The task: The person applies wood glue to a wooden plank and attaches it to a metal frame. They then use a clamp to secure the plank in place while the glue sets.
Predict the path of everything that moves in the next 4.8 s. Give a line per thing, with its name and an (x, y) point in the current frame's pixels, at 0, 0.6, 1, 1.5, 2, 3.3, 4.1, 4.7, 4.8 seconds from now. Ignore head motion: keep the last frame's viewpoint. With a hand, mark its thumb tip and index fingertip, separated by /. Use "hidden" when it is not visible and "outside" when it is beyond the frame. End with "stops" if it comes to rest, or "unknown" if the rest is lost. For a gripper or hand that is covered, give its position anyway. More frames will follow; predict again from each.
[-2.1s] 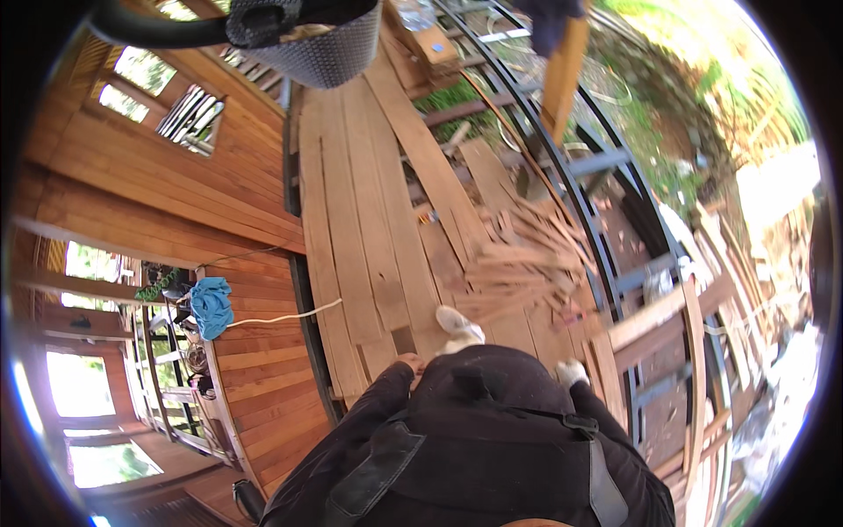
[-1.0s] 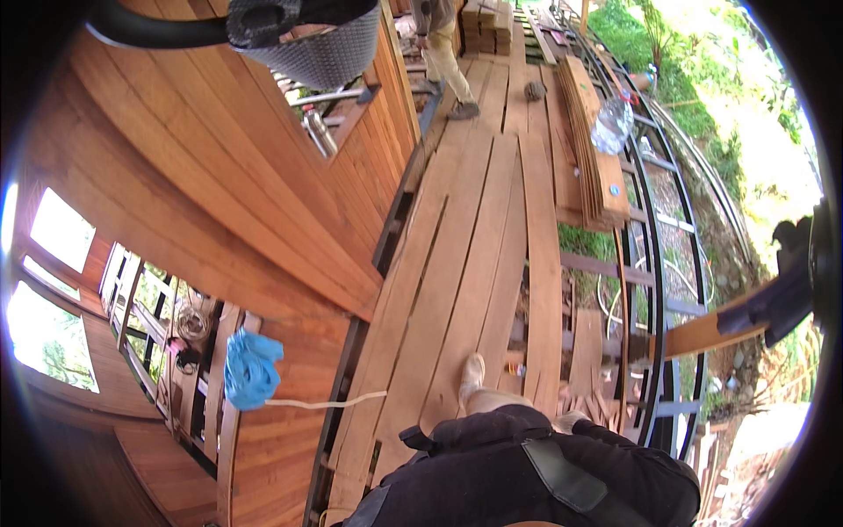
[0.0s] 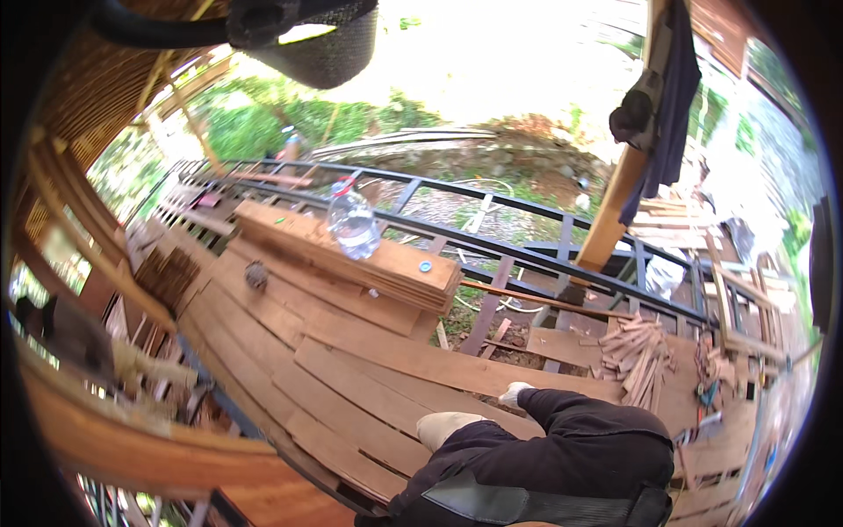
left hand: (369, 447)/(373, 451) (286, 422)/(292, 426) (271, 436)/(275, 436) (217, 402)/(223, 404) (188, 395)/(194, 401) (132, 416)/(137, 419) (115, 396)/(117, 397) (108, 381)/(110, 382) (109, 379)/(112, 379)
right hand: (500, 403)/(508, 402) (372, 315)/(381, 317) (310, 320)/(316, 322) (241, 305)/(246, 305) (165, 319)/(171, 318) (120, 343)/(124, 340) (120, 340)/(123, 338) (127, 339)/(131, 337) (127, 339)/(131, 337)

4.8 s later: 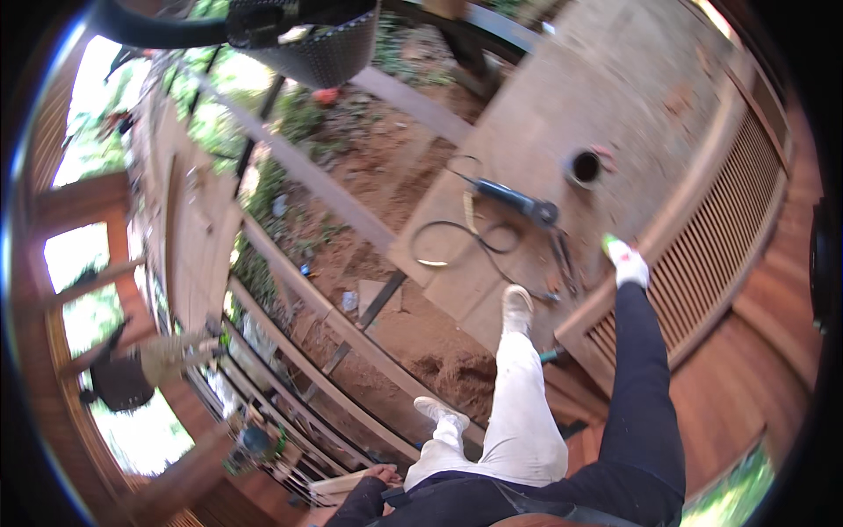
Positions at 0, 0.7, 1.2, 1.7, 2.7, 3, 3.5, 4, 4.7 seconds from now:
green and white glue bottle with red nozzle: (615, 248) (348, 487) (332, 512) (350, 521) outside outside outside outside outside
left hand: (390, 468)/(395, 468) (369, 483)/(338, 467) (342, 513)/(329, 497) (362, 515)/(357, 510) outside outside outside outside outside
right hand: (618, 248)/(623, 251) (336, 485)/(340, 478) (311, 505)/(314, 499) (320, 517)/(325, 516) outside outside outside outside outside

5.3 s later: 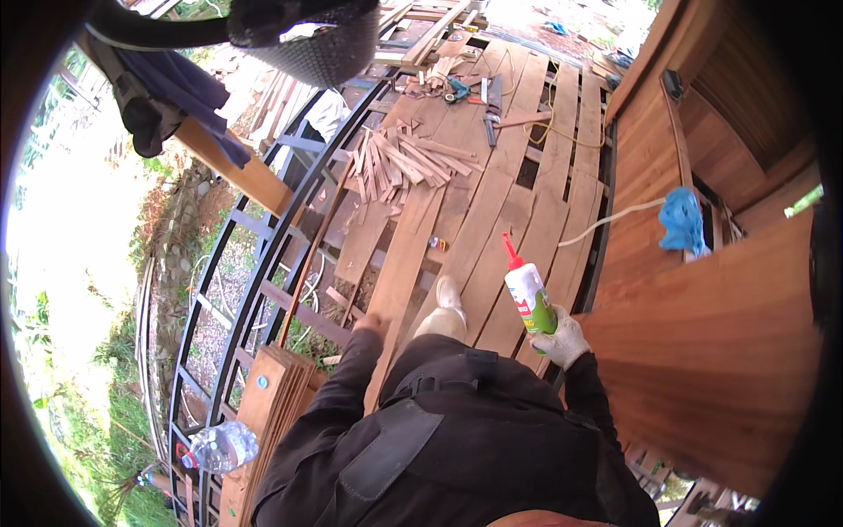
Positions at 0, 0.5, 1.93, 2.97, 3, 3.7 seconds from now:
green and white glue bottle with red nozzle: (532, 300) (533, 153) (441, 41) (445, 53) (445, 53) (439, 45)
left hand: (390, 320)/(380, 323) (439, 158)/(437, 158) (425, 47)/(435, 53) (409, 80)/(409, 87) stops
right hand: (532, 336)/(543, 312) (534, 174)/(539, 169) (448, 32)/(443, 32) (447, 47)/(450, 56) (447, 47)/(449, 56) (437, 46)/(440, 48)

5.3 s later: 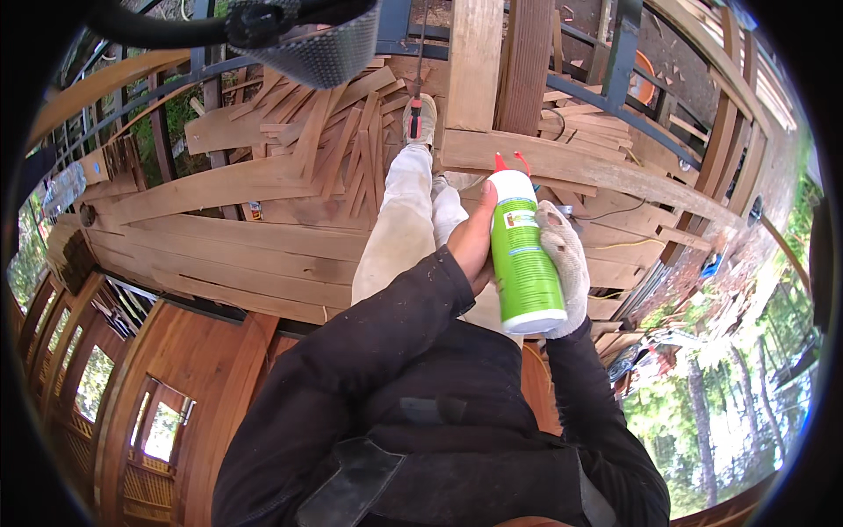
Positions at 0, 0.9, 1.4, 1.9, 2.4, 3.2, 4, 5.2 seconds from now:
green and white glue bottle with red nozzle: (523, 253) (567, 193) (558, 180) (553, 178) (590, 186) (547, 173) (551, 176) (546, 183)
short wooden plank with dowel ends: (474, 59) (474, 59) (474, 59) (474, 59) (474, 59) (466, 21) (466, 35) (400, 47)
left hand: (482, 179)/(524, 198) (581, 249)/(592, 175) (574, 230)/(579, 160) (569, 222)/(569, 157) (552, 179)/(528, 95) (466, 85)/(453, 84) (467, 77)/(454, 81) (427, 98)/(424, 91)
right hand: (515, 268)/(543, 214) (555, 210)/(599, 177) (556, 196)/(597, 163) (559, 189)/(596, 156) (586, 205)/(613, 176) (541, 179)/(543, 148) (548, 186)/(549, 153) (540, 191)/(546, 161)

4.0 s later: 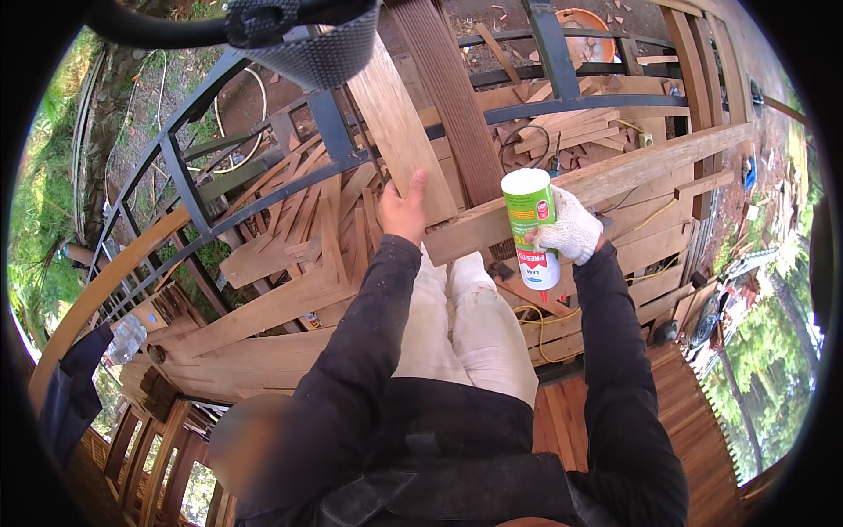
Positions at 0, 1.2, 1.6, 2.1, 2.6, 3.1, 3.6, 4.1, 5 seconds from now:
green and white glue bottle with red nozzle: (532, 228) (533, 234) (596, 231) hidden hidden hidden hidden hidden hidden
short wooden plank with dowel ends: (398, 129) (350, 171) (245, 139) (652, 411) (621, 508) (619, 515) (622, 523) (620, 522) (606, 522)
left hand: (419, 170)/(414, 174) (396, 205)/(394, 195) (345, 243)/(312, 210) (568, 419)/(589, 350) (551, 519)/(568, 476) (555, 526)/(572, 485) outside/(571, 496) outside/(570, 500) outside/(561, 494)
right hand: (532, 242)/(524, 204) (529, 246)/(526, 211) (616, 235)/(605, 197) unknown

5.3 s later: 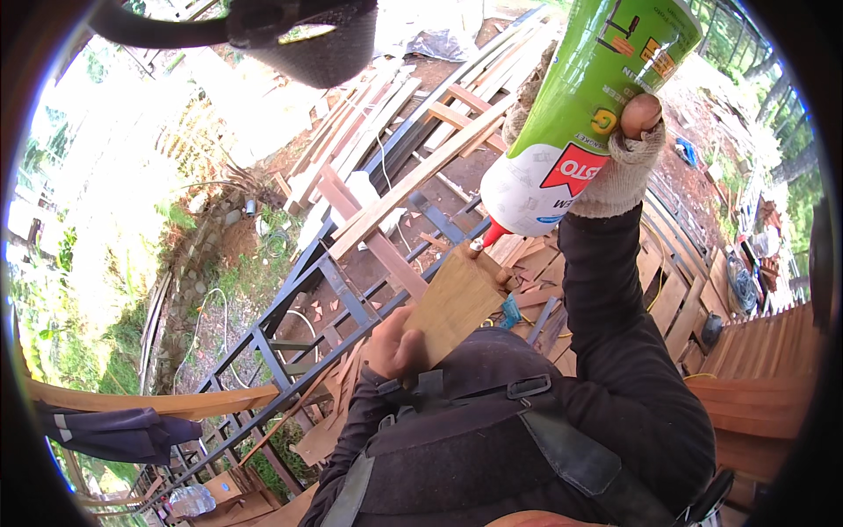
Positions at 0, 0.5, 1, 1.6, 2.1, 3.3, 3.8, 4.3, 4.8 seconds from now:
green and white glue bottle with red nozzle: (586, 116) (621, 140) (631, 148) (597, 148) (620, 144) (580, 179) (563, 168) (566, 168) (576, 174)
short wooden plank with dowel ends: (448, 308) (444, 301) (441, 301) (439, 303) (437, 305) (361, 231) (374, 230) stops
left hand: (416, 329)/(417, 308) (411, 327)/(416, 309) (409, 326)/(415, 308) (406, 326)/(413, 309) (408, 327)/(413, 311) (282, 203)/(320, 183) (292, 201)/(331, 181) stops
right hand: (578, 116)/(576, 67) (629, 146)/(635, 95) (707, 181)/(643, 92) (611, 149)/(610, 98) (681, 164)/(625, 85) (666, 179)/(593, 115) (649, 184)/(572, 111) (650, 182)/(571, 112) (665, 183)/(595, 118)

